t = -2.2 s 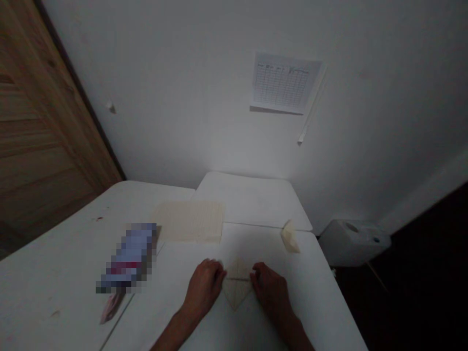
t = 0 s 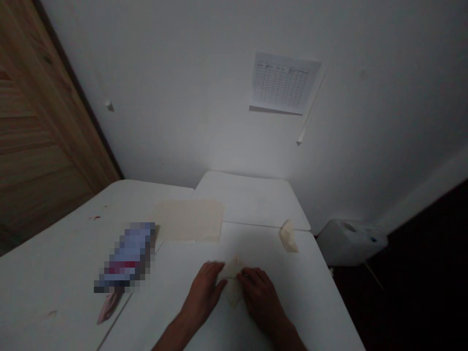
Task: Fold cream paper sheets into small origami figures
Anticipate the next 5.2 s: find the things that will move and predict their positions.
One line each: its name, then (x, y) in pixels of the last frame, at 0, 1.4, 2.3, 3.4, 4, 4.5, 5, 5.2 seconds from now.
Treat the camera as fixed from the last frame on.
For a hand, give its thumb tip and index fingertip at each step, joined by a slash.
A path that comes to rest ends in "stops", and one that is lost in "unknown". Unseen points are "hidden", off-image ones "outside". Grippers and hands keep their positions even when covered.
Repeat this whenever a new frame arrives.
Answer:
left hand: (225, 280)/(226, 268) (219, 272)/(220, 278) (220, 290)/(234, 278) (224, 287)/(238, 276) (230, 282)/(239, 278) (233, 276)/(237, 280) (231, 274)/(240, 268) (231, 273)/(240, 265)
right hand: (247, 287)/(237, 275) (254, 274)/(248, 271) (243, 283)/(234, 278) (245, 281)/(236, 279) (258, 285)/(248, 276) (258, 279)/(254, 278) (246, 272)/(240, 265) (246, 273)/(239, 260)

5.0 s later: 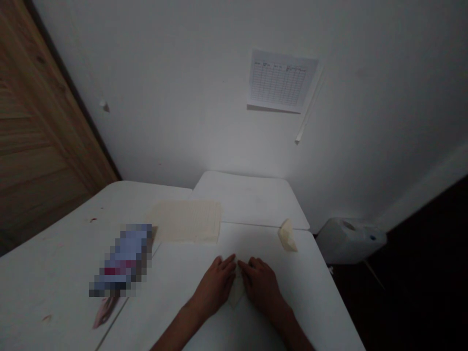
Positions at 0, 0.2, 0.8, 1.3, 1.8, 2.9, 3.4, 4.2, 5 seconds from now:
left hand: (230, 275)/(239, 269) (229, 274)/(239, 265) (230, 272)/(236, 267) (226, 273)/(228, 267) (226, 274)/(226, 268) unknown
right hand: (245, 272)/(239, 265) (245, 273)/(237, 260) (258, 285)/(250, 274) (250, 273)/(250, 275) (252, 275)/(251, 279) (259, 275)/(250, 276) (249, 273)/(241, 273) (253, 266)/(248, 255) (250, 267)/(248, 265)

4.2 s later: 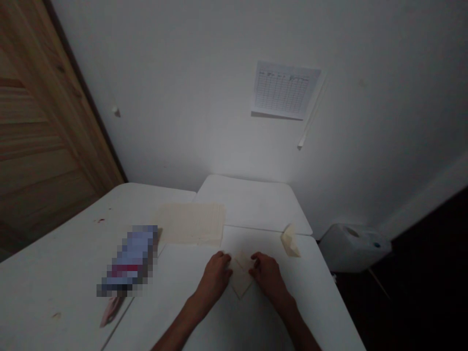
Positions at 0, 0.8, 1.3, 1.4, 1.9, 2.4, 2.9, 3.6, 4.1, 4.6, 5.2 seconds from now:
left hand: (226, 271)/(231, 262) (227, 272)/(232, 257) (227, 269)/(227, 273) (227, 268)/(226, 274) (225, 268)/(226, 276) (216, 274)/(229, 274) (237, 301)/(248, 281) (239, 299)/(247, 289) stops
right hand: (256, 270)/(251, 259) (253, 271)/(251, 269) (256, 275)/(254, 271) (257, 275)/(255, 273) (255, 273)/(252, 277) (257, 275)/(250, 276) (256, 279)/(250, 278) (258, 280)/(250, 279) (255, 274)/(252, 276) (254, 273)/(251, 275) (260, 287)/(250, 275)

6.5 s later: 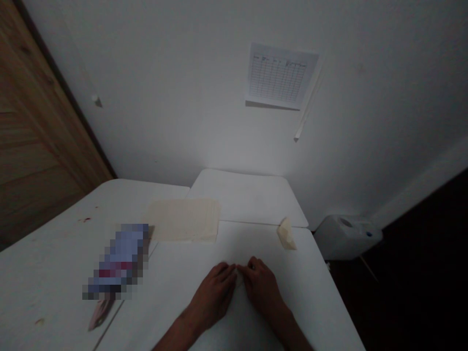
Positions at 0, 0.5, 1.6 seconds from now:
left hand: (231, 286)/(240, 278) (223, 285)/(241, 274) (211, 286)/(227, 267)
right hand: (246, 274)/(236, 269) (238, 288)/(237, 271) (236, 291)/(236, 269)

